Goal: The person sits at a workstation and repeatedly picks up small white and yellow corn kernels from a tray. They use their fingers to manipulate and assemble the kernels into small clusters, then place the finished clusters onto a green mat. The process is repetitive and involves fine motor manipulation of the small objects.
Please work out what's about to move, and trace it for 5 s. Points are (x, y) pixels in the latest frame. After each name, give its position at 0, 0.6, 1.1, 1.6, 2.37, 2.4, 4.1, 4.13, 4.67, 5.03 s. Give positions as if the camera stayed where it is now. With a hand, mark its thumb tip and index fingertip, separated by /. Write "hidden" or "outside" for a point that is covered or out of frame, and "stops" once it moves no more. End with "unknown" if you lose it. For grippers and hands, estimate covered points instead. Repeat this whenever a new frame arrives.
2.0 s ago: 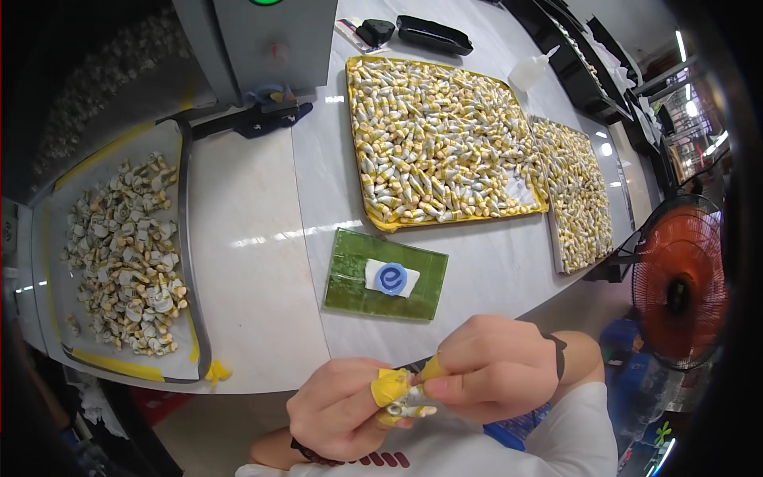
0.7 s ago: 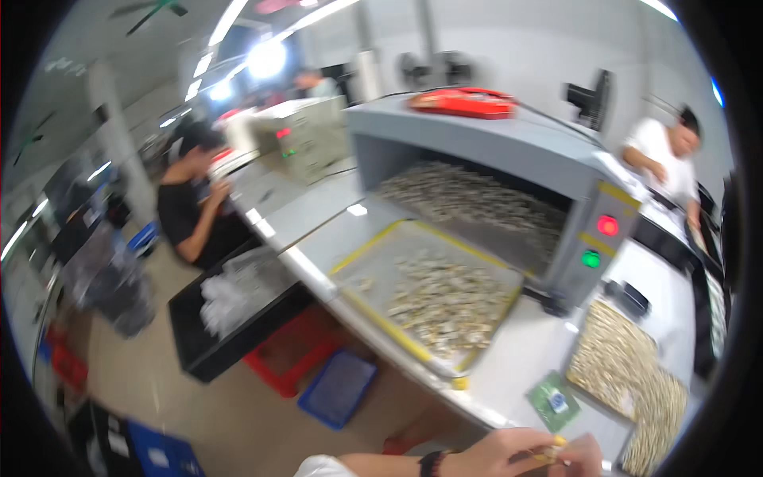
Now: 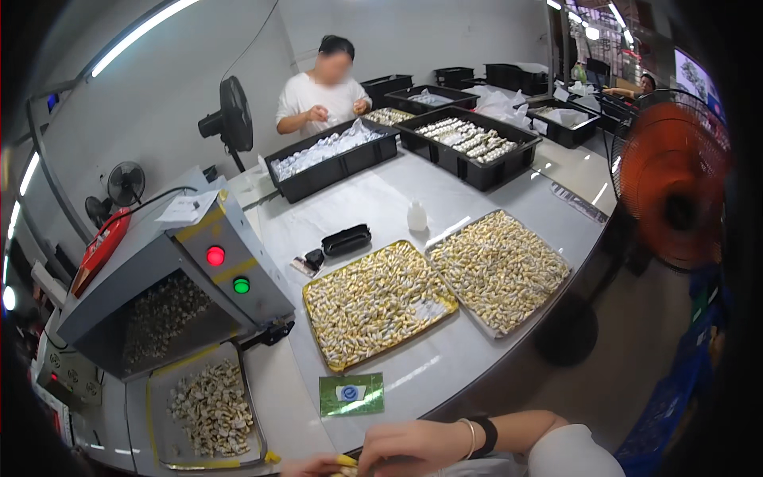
small white and yellow figurine body: hidden hidden hidden hidden hidden hidden (335, 445) (333, 445) (348, 435) (351, 436)
white and yellow kernel-shaped piece: hidden hidden hidden hidden hidden hidden (354, 392) (354, 391) (335, 425) hidden
left hand: (340, 473)/(342, 458) (183, 374)/(175, 360) (221, 296)/(214, 284) (200, 327)/(205, 330) outside outside/(329, 476) (306, 448)/(349, 441) (302, 447)/(347, 441) (326, 432)/(357, 432) (339, 432)/(373, 430)
right hand: (382, 473)/(373, 466) (417, 387)/(417, 387) (415, 390)/(413, 386) (415, 396)/(412, 391) (381, 296)/(382, 294) (382, 296)/(383, 293) (375, 391)/(358, 386) (376, 391)/(357, 387) (351, 413)/(334, 412) (363, 426)/(344, 414)

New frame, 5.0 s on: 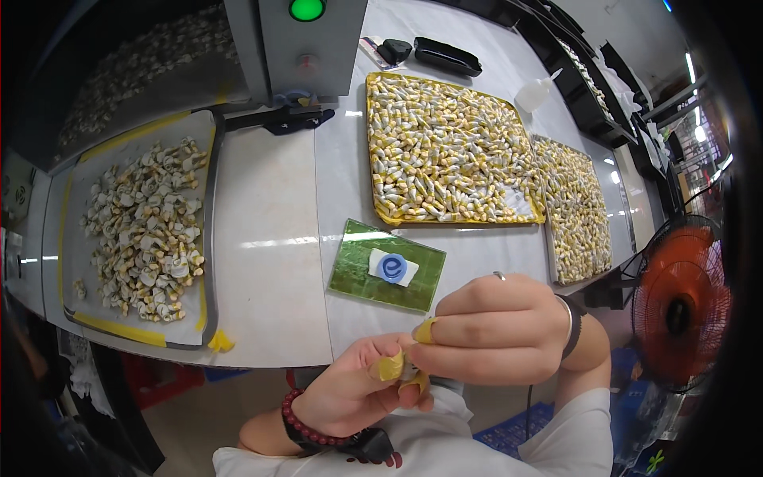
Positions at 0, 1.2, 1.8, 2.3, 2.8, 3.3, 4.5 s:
small white and yellow figurine body: (407, 371) hidden (390, 378) (369, 363) (372, 368) (370, 377) (378, 386)
white and yellow kernel-shaped piece: hidden hidden hidden hidden hidden (486, 277) (420, 373)
left hand: (382, 354)/(425, 358) (444, 337)/(461, 323) (375, 389)/(405, 360) (355, 372)/(380, 353) (355, 378)/(386, 351) (344, 384)/(384, 365) (382, 410)/(371, 367)
right hand: (438, 360)/(426, 339) (591, 235)/(592, 228) (595, 233)/(595, 233) (477, 294)/(481, 279) (481, 290)/(485, 279) (489, 286)/(495, 276) (434, 369)/(441, 362)

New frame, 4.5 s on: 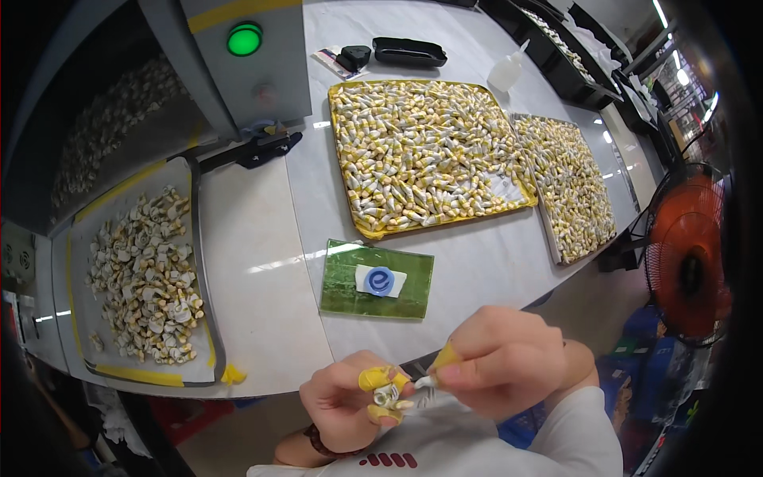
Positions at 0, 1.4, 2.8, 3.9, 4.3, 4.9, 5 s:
small white and yellow figurine body: (387, 398) (439, 394) (416, 392) hidden hidden hidden hidden
small white and yellow figurine body: hidden hidden hidden hidden hidden (204, 371) (271, 434)
white and yellow kernel-shaped piece: (424, 383) (456, 390) hidden hidden hidden hidden hidden
left hand: (394, 421)/(378, 380) (429, 399)/(421, 364) (400, 414)/(395, 386) (130, 146)/(127, 135) (120, 144)/(115, 141) (207, 370)/(209, 340) (272, 437)/(286, 416)
right hand: (440, 376)/(443, 371) (459, 395)/(461, 382) (462, 400)/(467, 378) (522, 342)/(526, 332) (514, 270)/(513, 263) (472, 155)/(472, 149) (458, 152)/(456, 147)

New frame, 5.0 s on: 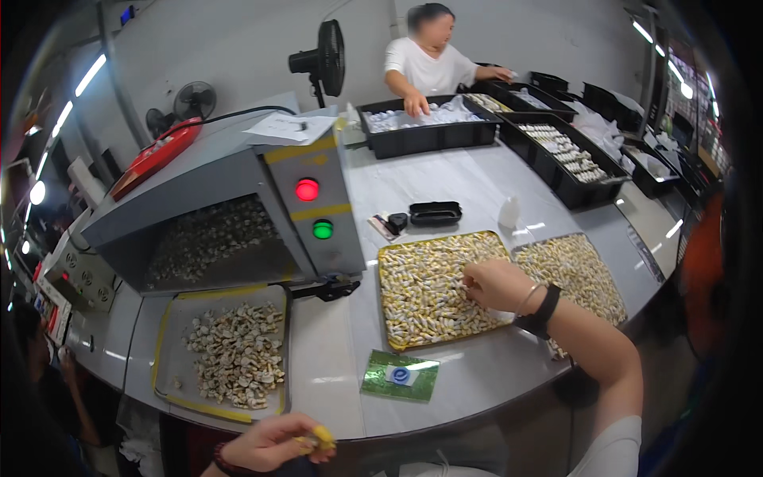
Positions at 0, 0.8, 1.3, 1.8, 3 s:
small white and yellow figurine body: (312, 444) (455, 431) (405, 450) (386, 441) (384, 426)
white and yellow kernel-shaped piece: hidden hidden (446, 366) (406, 371) (411, 380)
left hand: (313, 443)/(326, 437) (441, 431)/(464, 414) (388, 451)/(416, 443) (356, 445)/(398, 434) (352, 418)/(401, 428)
right hand: (477, 290)/(477, 285) (502, 288)/(501, 287) (459, 368)/(459, 363) (421, 374)/(417, 368) (435, 385)/(425, 374)

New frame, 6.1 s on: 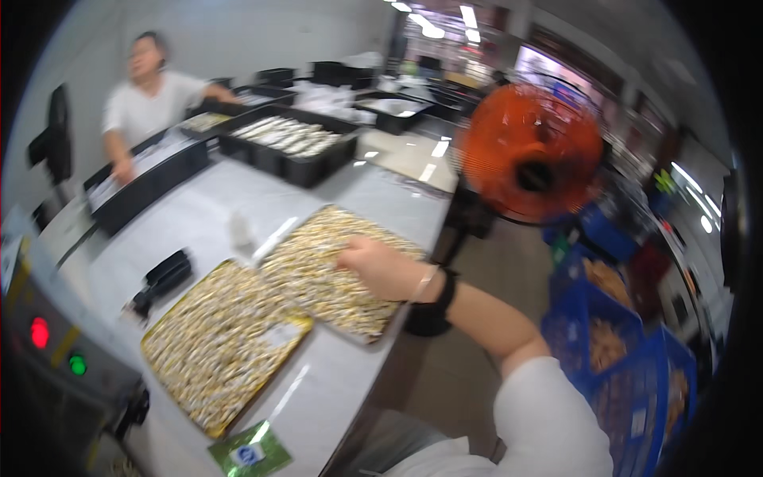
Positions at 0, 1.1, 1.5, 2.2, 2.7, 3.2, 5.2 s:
white and yellow kernel-shaped piece: hidden (247, 457) (242, 472) outside hidden hidden hidden
right hand: (353, 270)/(339, 264) (267, 450)/(258, 446) (263, 471)/(253, 467) outside outside outside (297, 461)/(294, 465)

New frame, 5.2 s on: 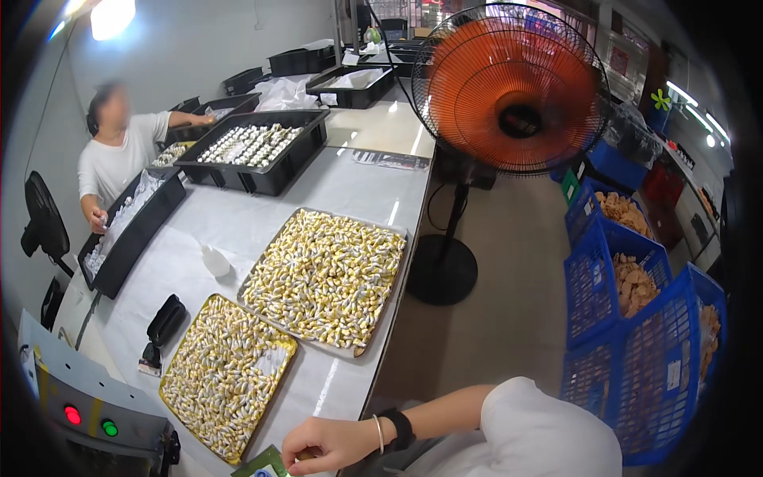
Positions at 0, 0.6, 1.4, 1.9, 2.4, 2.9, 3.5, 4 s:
white and yellow kernel-shaped piece: hidden hidden hidden hidden hidden hidden (220, 404) (254, 445)
right hand: (297, 475)/outside outside/(297, 476) (300, 470)/(296, 468) (314, 476)/(310, 467) (235, 368)/(237, 366) (243, 360)/(237, 357) (239, 400)/(223, 401) (261, 442)/(252, 440)

